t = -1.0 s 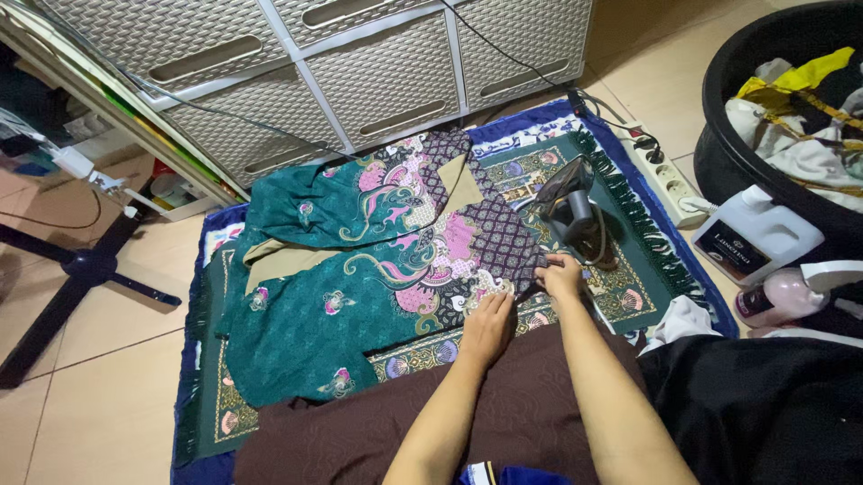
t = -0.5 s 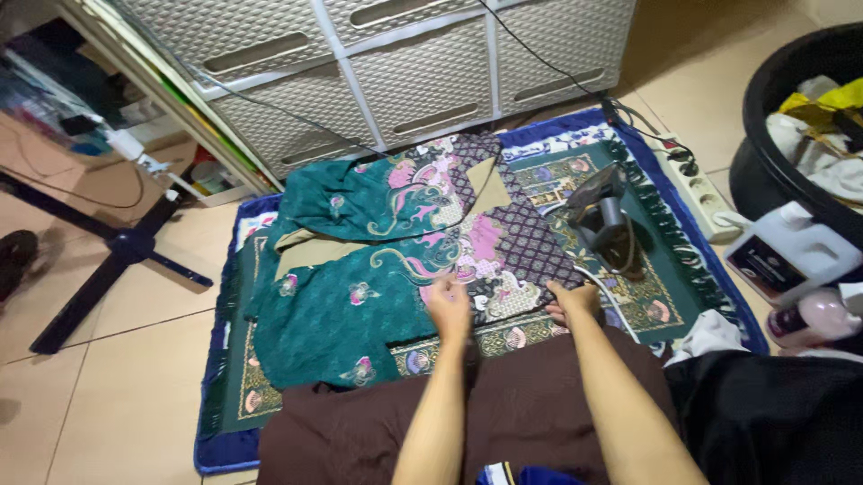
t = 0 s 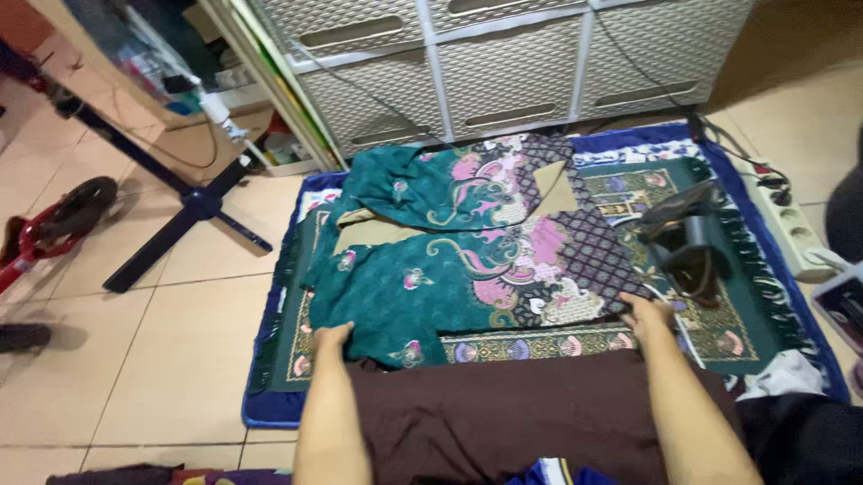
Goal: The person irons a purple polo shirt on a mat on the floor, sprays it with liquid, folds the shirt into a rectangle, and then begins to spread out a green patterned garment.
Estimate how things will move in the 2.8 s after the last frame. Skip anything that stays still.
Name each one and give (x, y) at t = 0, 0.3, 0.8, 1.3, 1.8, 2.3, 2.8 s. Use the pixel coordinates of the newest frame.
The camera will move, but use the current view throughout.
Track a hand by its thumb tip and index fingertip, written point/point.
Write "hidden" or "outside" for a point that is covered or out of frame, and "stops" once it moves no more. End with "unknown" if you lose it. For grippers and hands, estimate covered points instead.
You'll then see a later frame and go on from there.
green patterned garment: (461, 249) (465, 249) (471, 264) (462, 259) (433, 258) (442, 263) (433, 267)
left hand: (351, 312)/(333, 318) (344, 320)/(318, 333) (332, 330)/(324, 347) (313, 274)/(301, 278) (298, 272)/(297, 257) (315, 283)/(320, 283) (339, 299)/(332, 283)
right hand: (618, 291)/(633, 286) (627, 294)/(646, 289) (650, 324)/(679, 304) (511, 317)/(506, 289) (489, 322)/(484, 301) (490, 322)/(483, 300) (416, 293)/(403, 266)

